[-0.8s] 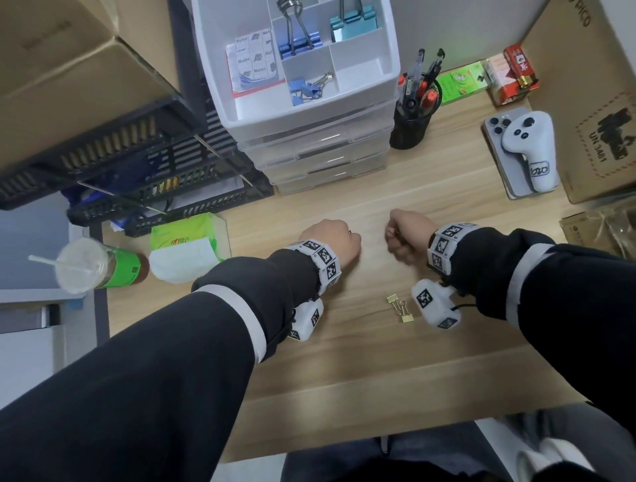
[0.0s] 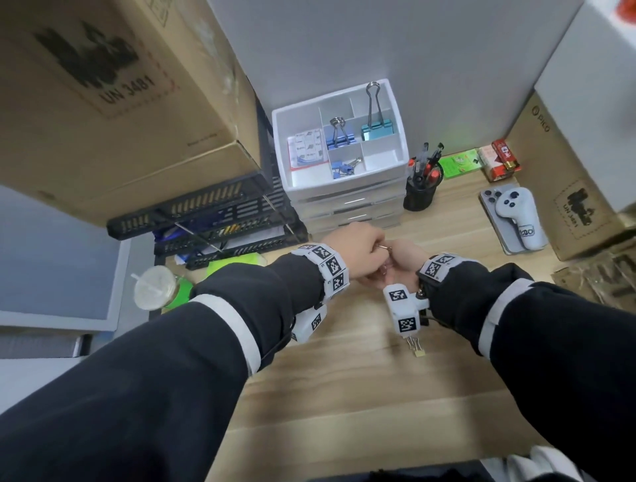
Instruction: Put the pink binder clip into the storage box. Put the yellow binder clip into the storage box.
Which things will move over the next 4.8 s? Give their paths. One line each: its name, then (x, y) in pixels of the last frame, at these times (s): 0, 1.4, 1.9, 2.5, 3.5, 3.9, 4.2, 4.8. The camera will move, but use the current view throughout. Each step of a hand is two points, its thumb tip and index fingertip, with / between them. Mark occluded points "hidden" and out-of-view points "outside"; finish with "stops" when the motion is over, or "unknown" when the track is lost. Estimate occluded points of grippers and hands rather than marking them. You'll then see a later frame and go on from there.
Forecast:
pink binder clip: hidden hidden (401, 97) hidden hidden (363, 110) stops
left hand: (379, 248)/(372, 253) (309, 171)/(304, 180) (306, 136)/(301, 146) (305, 138)/(299, 144) (304, 142)/(296, 148) (309, 147)/(300, 152) (324, 166)/(312, 171) (376, 303)/(378, 298)
right hand: (372, 253)/(365, 255) (376, 182)/(374, 178) (380, 102)/(383, 99) (386, 81)/(388, 82) (354, 87)/(367, 90) (369, 83)/(377, 84) (395, 96)/(404, 102) (454, 280)/(460, 281)

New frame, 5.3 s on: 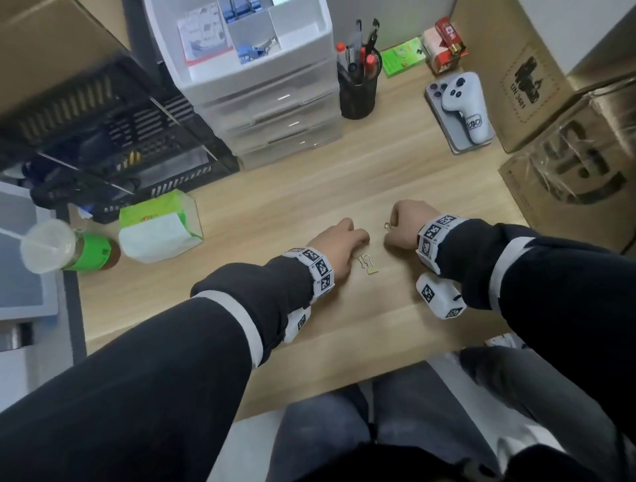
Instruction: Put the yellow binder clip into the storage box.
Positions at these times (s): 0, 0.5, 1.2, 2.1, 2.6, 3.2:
yellow binder clip: (368, 264) (343, 260) (324, 225) hidden hidden hidden
yellow binder clip: (388, 227) (368, 258) (338, 239) hidden hidden hidden
left hand: (344, 256)/(364, 245) (336, 261)/(336, 253) (318, 234)/(316, 211) (208, 73)/(195, 36) (216, 42)/(202, 12) (208, 35)/(194, 4)
right hand: (393, 237)/(397, 232) (362, 274)/(382, 264) (341, 231)/(325, 238) outside/(297, 3) outside/(295, 2) outside

